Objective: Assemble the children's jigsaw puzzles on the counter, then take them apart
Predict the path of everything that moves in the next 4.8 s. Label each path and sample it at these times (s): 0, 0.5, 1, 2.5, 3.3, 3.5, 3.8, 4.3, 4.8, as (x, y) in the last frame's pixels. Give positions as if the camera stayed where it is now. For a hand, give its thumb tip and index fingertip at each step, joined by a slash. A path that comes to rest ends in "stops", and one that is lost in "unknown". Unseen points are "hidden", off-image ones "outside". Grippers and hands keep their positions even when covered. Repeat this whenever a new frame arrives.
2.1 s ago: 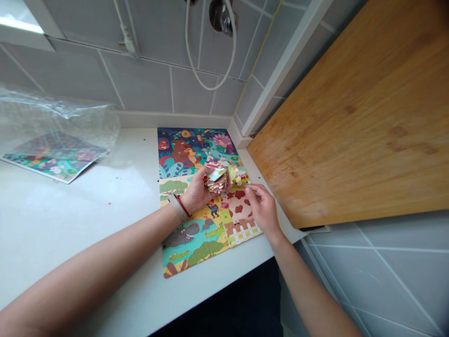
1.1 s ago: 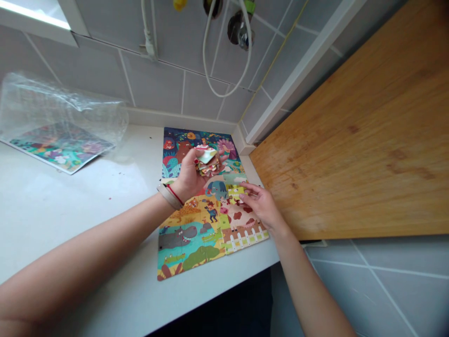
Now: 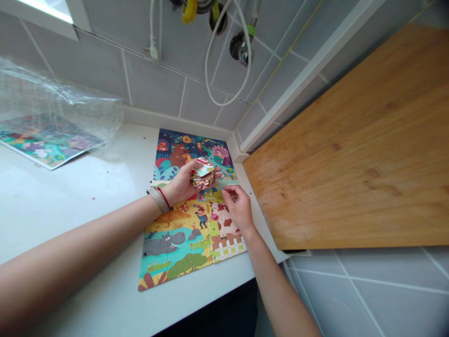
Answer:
stack of puzzle pieces: (203, 175) (211, 185) (209, 184) (196, 168) (197, 170) (198, 172) (202, 178) (205, 180) (183, 196)
pale blue and green puzzle piece: hidden hidden (224, 189) (215, 183) (216, 184) (216, 184) hidden hidden hidden
left hand: (204, 166)/(213, 165) (213, 177)/(217, 179) (214, 176)/(215, 178) (195, 159)/(206, 159) (196, 161)/(206, 161) (198, 163)/(207, 162) (205, 169)/(214, 163) (208, 173)/(213, 166) (190, 188)/(191, 180)
right hand: (221, 190)/(221, 189) (217, 188)/(215, 181) (218, 186)/(220, 178) (215, 183)/(214, 185) (226, 177)/(224, 179) unknown

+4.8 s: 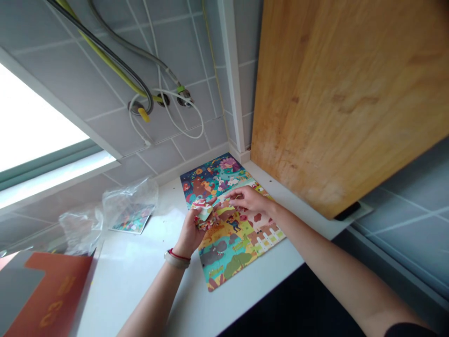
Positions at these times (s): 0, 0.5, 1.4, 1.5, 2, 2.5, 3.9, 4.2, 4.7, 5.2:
stack of puzzle pieces: (204, 214) (210, 243) (205, 237) (205, 236) (205, 236) (205, 240) (211, 237) (209, 233) stops
puzzle piece with teal overalls: hidden hidden hidden hidden hidden hidden hidden (230, 232) (246, 224) (236, 231)
left hand: (205, 207)/(205, 201) (212, 232)/(211, 222) (205, 228)/(207, 220) (204, 228)/(206, 220) (204, 227)/(206, 219) (204, 230)/(207, 221) (206, 228)/(214, 223) (203, 226)/(209, 221) stops
right hand: (228, 203)/(223, 199) (234, 251)/(224, 228) (250, 261)/(234, 238) (250, 260)/(233, 240) (254, 267)/(245, 249) (256, 268)/(247, 260) (219, 233)/(226, 229) (227, 229)/(232, 219) (240, 232)/(250, 224) (236, 235)/(239, 221)

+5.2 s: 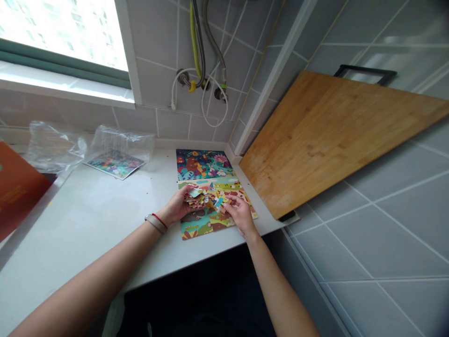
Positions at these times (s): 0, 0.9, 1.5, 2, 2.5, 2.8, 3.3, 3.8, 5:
stack of puzzle pieces: (196, 197) (196, 198) (196, 198) (196, 198) (198, 199) (197, 197) (188, 189) (190, 190) (194, 194)
left hand: (195, 189)/(198, 189) (195, 190)/(198, 189) (195, 191)/(198, 189) (195, 191)/(199, 190) (198, 191)/(205, 189) (196, 188)/(202, 185) (189, 183)/(190, 180) (190, 185)/(191, 181) (193, 188)/(200, 186)
right hand: (223, 203)/(224, 197) (217, 209)/(220, 212) (218, 208)/(220, 213) (218, 207)/(218, 210) (208, 200)/(211, 192) (210, 206)/(213, 191) (215, 194)/(220, 195) (217, 196)/(216, 196) (217, 196)/(214, 196)

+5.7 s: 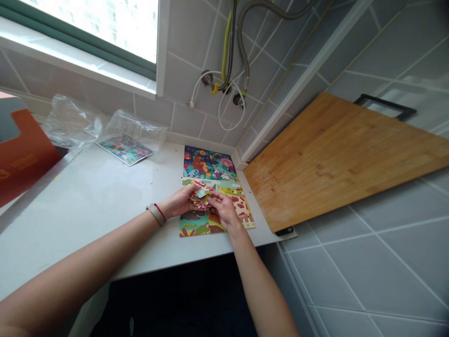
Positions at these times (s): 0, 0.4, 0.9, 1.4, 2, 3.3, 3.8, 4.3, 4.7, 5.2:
stack of puzzle pieces: (201, 197) (200, 195) (198, 192) (194, 186) stops
pale mint puzzle piece: hidden hidden hidden hidden hidden hidden (208, 185) (212, 184) (215, 175) (211, 181)
left hand: (202, 189)/(209, 188) (200, 186)/(209, 185) (198, 184)/(206, 182) (193, 178)/(200, 175) (192, 178)/(195, 175) (198, 182)/(206, 180) (197, 182)/(202, 178) (195, 181)/(199, 178) stops
right hand: (206, 199)/(209, 193) (211, 195)/(211, 193) (217, 197)/(219, 181) (214, 190)/(216, 188) (215, 189)/(215, 190) (204, 188)/(201, 187) (207, 188)/(206, 181) (215, 186)/(215, 180) (218, 177)/(220, 177) (213, 183)/(216, 179)

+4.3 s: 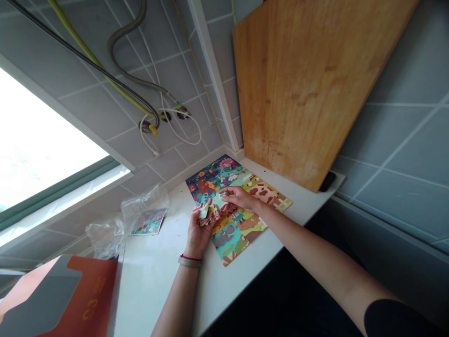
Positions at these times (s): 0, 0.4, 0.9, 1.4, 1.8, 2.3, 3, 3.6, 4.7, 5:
stack of puzzle pieces: (206, 213) (206, 214) (207, 214) (206, 215) (206, 215) (206, 215) (206, 214) (197, 214) (201, 217) (202, 217)
pale mint puzzle piece: (219, 199) (218, 188) (221, 193) stops
pink pig puzzle piece: hidden hidden hidden hidden hidden hidden (216, 206) (227, 215) (237, 242) (236, 246)
left hand: (203, 210)/(204, 204) (202, 210)/(203, 204) (202, 211)/(203, 206) (202, 211)/(203, 206) (202, 211)/(202, 206) (202, 211)/(203, 207) (203, 209)/(205, 203) (192, 210)/(191, 207) (197, 211)/(197, 208) (198, 211)/(198, 210)
right hand: (220, 200)/(218, 194) (222, 187)/(223, 186) (224, 194)/(223, 188) (226, 191)/(224, 193) (224, 193)/(222, 190) (225, 194)/(224, 192) (213, 211)/(212, 207) (226, 214)/(222, 209) (241, 239)/(246, 237) (240, 243)/(238, 234)

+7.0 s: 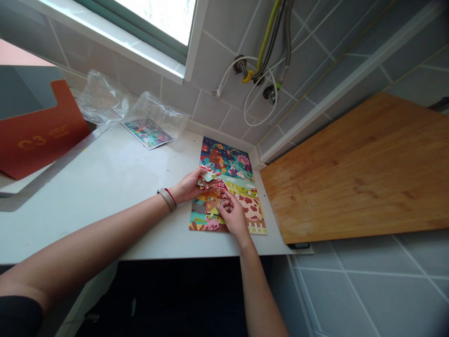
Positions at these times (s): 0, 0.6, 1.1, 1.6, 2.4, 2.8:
right hand: (217, 205)/(220, 194) (215, 210)/(216, 197) (214, 211)/(215, 201) (213, 213)/(214, 203) (209, 231)/(212, 206) (225, 207)/(223, 198)

